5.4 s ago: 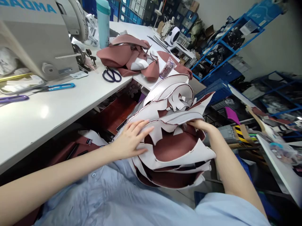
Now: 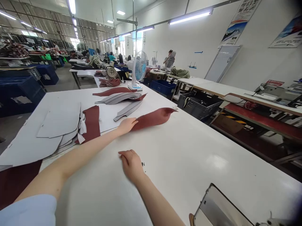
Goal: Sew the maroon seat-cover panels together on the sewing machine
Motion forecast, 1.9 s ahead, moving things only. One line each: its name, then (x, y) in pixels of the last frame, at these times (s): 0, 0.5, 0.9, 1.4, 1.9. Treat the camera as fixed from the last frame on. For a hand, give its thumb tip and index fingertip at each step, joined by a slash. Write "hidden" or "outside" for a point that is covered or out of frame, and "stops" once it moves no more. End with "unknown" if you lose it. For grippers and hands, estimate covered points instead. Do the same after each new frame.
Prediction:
curved maroon panel with grey backing: (152, 118) (159, 158) (167, 200) outside outside
left hand: (137, 122)/(136, 125) (153, 164)/(154, 171) (159, 196)/(164, 207) (136, 207)/(158, 202) (163, 192)/(171, 201)
right hand: (125, 157)/(118, 154) (160, 186)/(152, 166) outside outside outside

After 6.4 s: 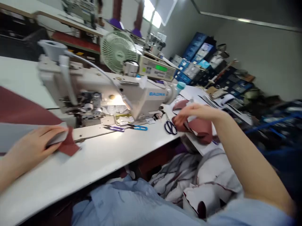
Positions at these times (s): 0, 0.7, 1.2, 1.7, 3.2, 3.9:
curved maroon panel with grey backing: hidden (10, 115) (19, 111) (19, 111) (23, 106) (29, 97)
right hand: (180, 116)/(178, 121) (79, 143)/(66, 141) (79, 145)/(69, 144) (84, 137)/(76, 138) (90, 131)/(90, 136) (84, 130)/(78, 130)

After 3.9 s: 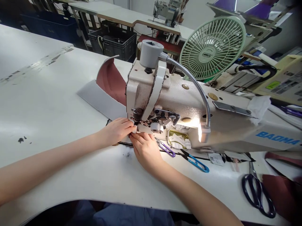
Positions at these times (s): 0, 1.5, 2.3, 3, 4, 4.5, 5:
curved maroon panel with grey backing: (109, 97) (113, 92) (105, 105) (98, 117) (97, 117) (99, 114) (101, 109)
small white fabric label: hidden (174, 141) (145, 161) (129, 148) (126, 143) (129, 140) (130, 141)
left hand: (129, 130)/(135, 130) (130, 123)/(132, 128) (118, 134)/(122, 133) (116, 152)/(129, 148) (112, 149)/(123, 142) (118, 142)/(129, 137) (118, 141)/(129, 141)
right hand: (134, 141)/(129, 137) (176, 147)/(171, 142) (152, 159)/(147, 158) (132, 144)/(135, 146) (128, 145)/(128, 137) (132, 142)/(131, 139) (131, 143)/(131, 138)

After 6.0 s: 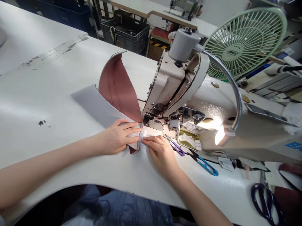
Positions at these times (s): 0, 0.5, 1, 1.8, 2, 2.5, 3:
curved maroon panel with grey backing: (114, 102) (114, 103) (114, 102) (122, 97) (123, 96) (122, 96) (124, 88)
small white fabric label: (143, 136) (143, 138) (141, 135) (145, 127) (145, 127) (146, 125) (147, 123)
left hand: (124, 140)/(139, 140) (124, 140)/(139, 140) (125, 139)/(139, 138) (134, 126)/(147, 122) (135, 127)/(147, 122) (134, 127)/(145, 125) (138, 119)/(145, 119)
right hand: (152, 144)/(142, 142) (153, 144)/(144, 144) (147, 144)/(139, 139) (150, 134)/(145, 125) (151, 134)/(145, 125) (149, 137)/(144, 132) (149, 135)/(146, 125)

